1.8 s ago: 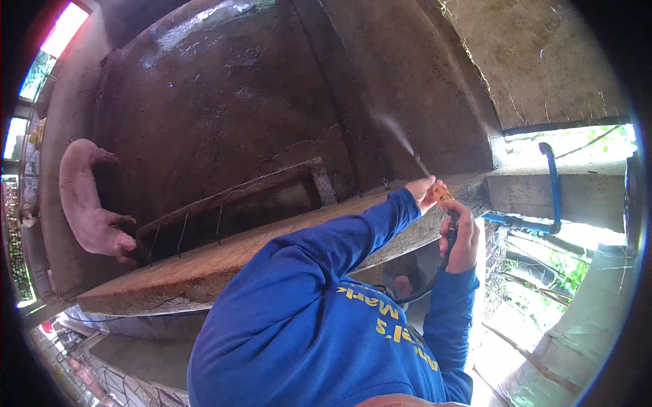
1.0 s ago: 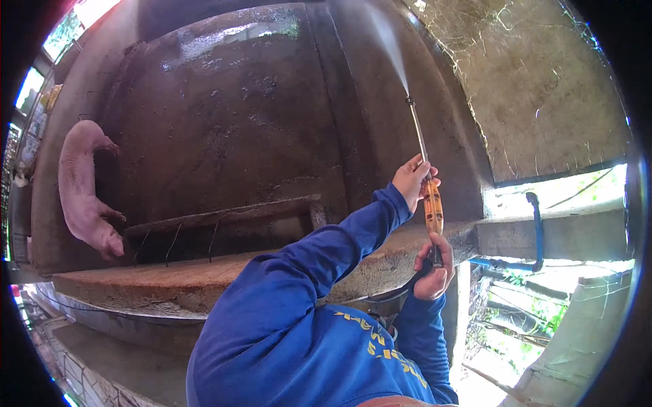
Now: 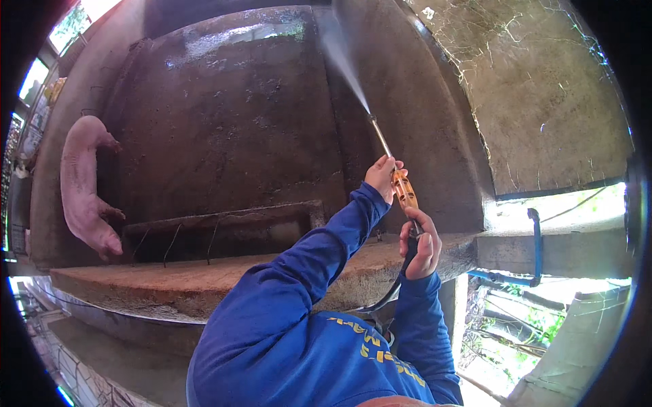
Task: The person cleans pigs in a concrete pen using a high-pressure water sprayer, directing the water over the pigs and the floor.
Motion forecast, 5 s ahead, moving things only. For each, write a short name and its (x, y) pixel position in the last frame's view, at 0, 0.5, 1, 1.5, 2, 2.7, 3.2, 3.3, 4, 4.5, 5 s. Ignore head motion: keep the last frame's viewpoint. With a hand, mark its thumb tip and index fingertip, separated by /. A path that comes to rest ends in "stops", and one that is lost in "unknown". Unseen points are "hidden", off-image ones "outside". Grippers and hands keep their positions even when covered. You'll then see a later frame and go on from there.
orange pressure spray gun: (402, 187) (420, 183) (424, 181) (419, 194) (414, 175) (395, 209) (383, 201) (379, 199) (394, 214) (413, 201) (462, 156)
black hose: (393, 289) (405, 285) (408, 282) (416, 304) (408, 282) (427, 291) (420, 284) (418, 281) (430, 296) (413, 293) (435, 288)
left hand: (392, 159)/(395, 160) (406, 154)/(409, 155) (409, 148)/(411, 148) (405, 175)/(410, 178) (398, 149)/(401, 152) (378, 201)/(382, 204) (361, 196)/(368, 198) (356, 195)/(363, 197) (374, 207)/(379, 208) (401, 172)/(404, 176) (442, 122)/(450, 125)
right hand: (435, 237)/(412, 212) (462, 228)/(433, 207) (467, 231)/(436, 205) (463, 206)/(435, 204) (462, 206)/(431, 191) (443, 189)/(414, 207) (433, 176)/(402, 197) (430, 174)/(398, 196) (447, 194)/(416, 212) (443, 238)/(424, 223) (508, 217)/(475, 187)

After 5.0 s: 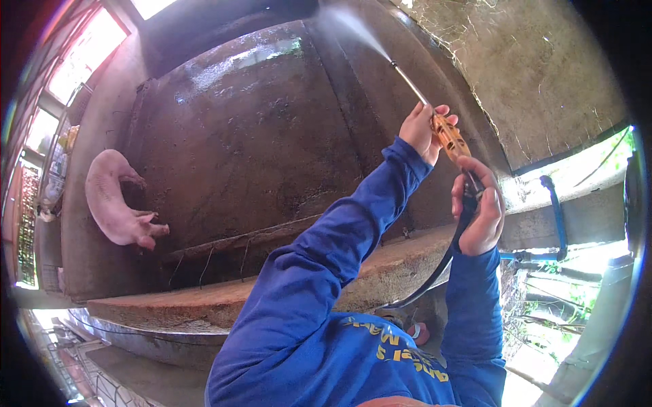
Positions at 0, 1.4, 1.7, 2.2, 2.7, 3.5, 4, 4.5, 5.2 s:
orange pressure spray gun: (447, 135) (420, 123) (417, 122) (406, 119) (406, 118) (405, 119) (435, 121) (437, 119) (420, 106)
black hose: (434, 275) (423, 256) (425, 251) (422, 243) (421, 250) (426, 254) (436, 254) (434, 247) (431, 240)
left hand: (426, 106)/(436, 107) (397, 97)/(405, 98) (394, 96)/(402, 97) (381, 95)/(388, 95) (379, 90)/(388, 91) (379, 94)/(388, 94) (419, 96)/(429, 100) (422, 95)/(427, 98) (401, 84)/(406, 88)
right hand: (497, 188)/(464, 164) (472, 155)/(437, 141) (470, 154)/(435, 141) (458, 149)/(424, 137) (462, 154)/(424, 138) (462, 152)/(425, 138) (483, 152)/(452, 139) unknown

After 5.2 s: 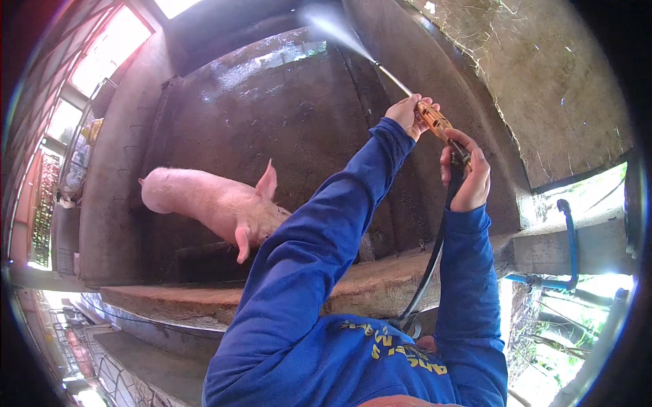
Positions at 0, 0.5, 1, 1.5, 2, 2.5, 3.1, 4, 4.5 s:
orange pressure spray gun: (433, 119) (446, 118) (453, 119) (450, 118) (448, 119) (445, 118) (438, 119) (427, 117) (452, 121)
black hose: (432, 263) (433, 265) (437, 262) (438, 259) (438, 256) (438, 253) (439, 251) (432, 250) (440, 253)
left hand: (416, 95)/(422, 99) (436, 95)/(441, 100) (440, 95)/(446, 99) (435, 94)/(442, 99) (434, 96)/(441, 100) (430, 96)/(437, 101) (421, 97)/(426, 101) (410, 94)/(415, 97) (440, 99)/(446, 103)
right hand: (481, 148)/(451, 136) (482, 150)/(456, 138) (494, 150)/(466, 135) (493, 150)/(465, 135) unknown

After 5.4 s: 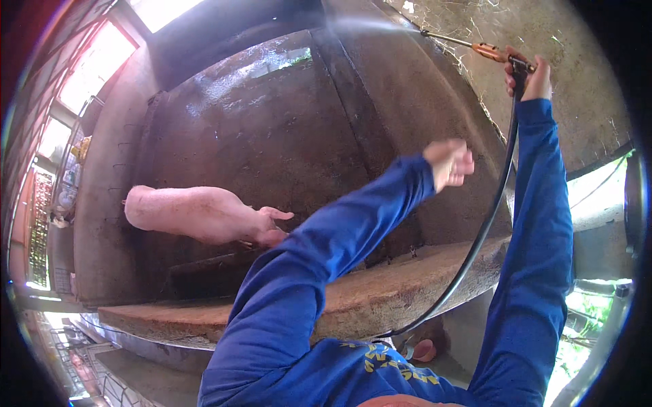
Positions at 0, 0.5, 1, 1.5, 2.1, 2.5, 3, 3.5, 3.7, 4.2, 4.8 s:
orange pressure spray gun: (489, 52) (477, 19) (511, 41) (481, 43) (449, 53) (445, 49) (449, 48) (442, 46) (443, 47) (448, 43) (435, 36)
black hose: (487, 224) (472, 227) (436, 169) (387, 103) (380, 128) (380, 122) (389, 120) (386, 120) (387, 118) (394, 114) (390, 106)
left hand: (467, 144)/(470, 150) (426, 279)/(435, 304) (396, 252)/(378, 262) (321, 162)/(299, 150) (329, 175)/(312, 168) (332, 172)/(315, 169) (340, 169)/(324, 163) (341, 170)/(325, 165) (344, 167)/(327, 161) (355, 162)/(337, 156) (349, 156)/(333, 152)
right hand: (537, 60)/(509, 50) (527, 10)/(496, 12) (549, 44)/(523, 33) (515, 50)/(494, 41) (482, 61)/(463, 52) (479, 55)/(459, 48) (480, 53)/(463, 47) (474, 52)/(456, 46) (474, 53)/(456, 47) (478, 49)/(458, 41) (463, 39)/(447, 33)

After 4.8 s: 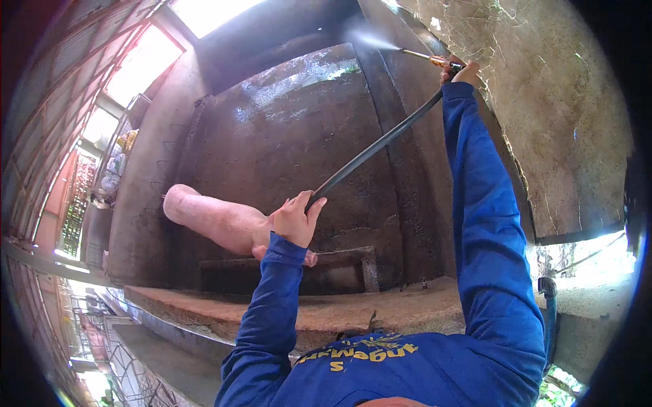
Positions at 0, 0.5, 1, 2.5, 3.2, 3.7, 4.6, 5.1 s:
orange pressure spray gun: (438, 62) (430, 52) (413, 49) (427, 57) (419, 60) (447, 68) (447, 83) (443, 84)
black hose: (373, 149) (368, 140) (352, 136) (361, 141) (358, 140) (382, 139) (388, 146) (386, 147)
left hand: (322, 200)/(310, 194) (321, 193)/(310, 189) (307, 192)/(296, 188) (323, 186)/(314, 185) (318, 187)/(308, 183) (343, 178)/(334, 175) (350, 180)/(341, 176) (349, 179)/(341, 176)
right hand: (470, 63)/(452, 57) (458, 53)/(440, 49) (439, 47)/(422, 45) (451, 56)/(435, 52) (446, 61)/(430, 57) (476, 74)/(461, 67) (475, 93)/(460, 83) (471, 94)/(456, 85)

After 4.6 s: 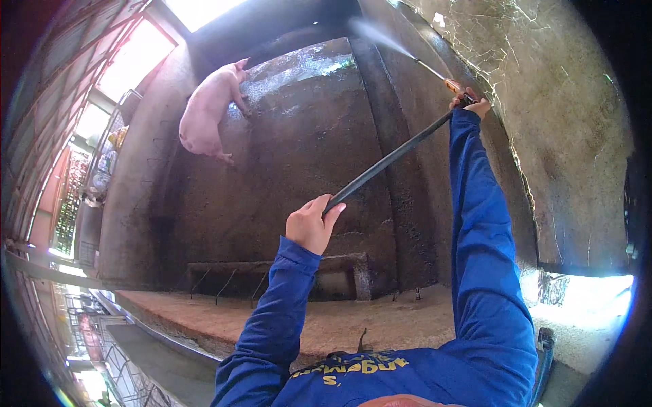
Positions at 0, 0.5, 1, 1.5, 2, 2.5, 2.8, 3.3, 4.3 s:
orange pressure spray gun: (453, 88) (448, 89) (442, 88) (436, 86) (430, 87) (443, 90) (441, 108) (352, 193) (148, 274)
black hose: (385, 162) (383, 162) (378, 159) (373, 156) (367, 155) (372, 163) (370, 240) (289, 367) outside
left hand: (341, 206)/(330, 200) (340, 205)/(331, 199) (336, 203)/(325, 196) (332, 199)/(322, 194) (323, 197)/(313, 192) (329, 212)/(320, 205) (306, 313)/(300, 307) (241, 397)/(240, 398) outside
right hand: (484, 101)/(468, 89) (478, 101)/(463, 91) (472, 101)/(457, 91) (466, 99)/(451, 89) (461, 101)/(446, 89) (463, 85)/(450, 84) (457, 84)/(441, 93) (376, 159)/(357, 171) (129, 262)/(139, 265)

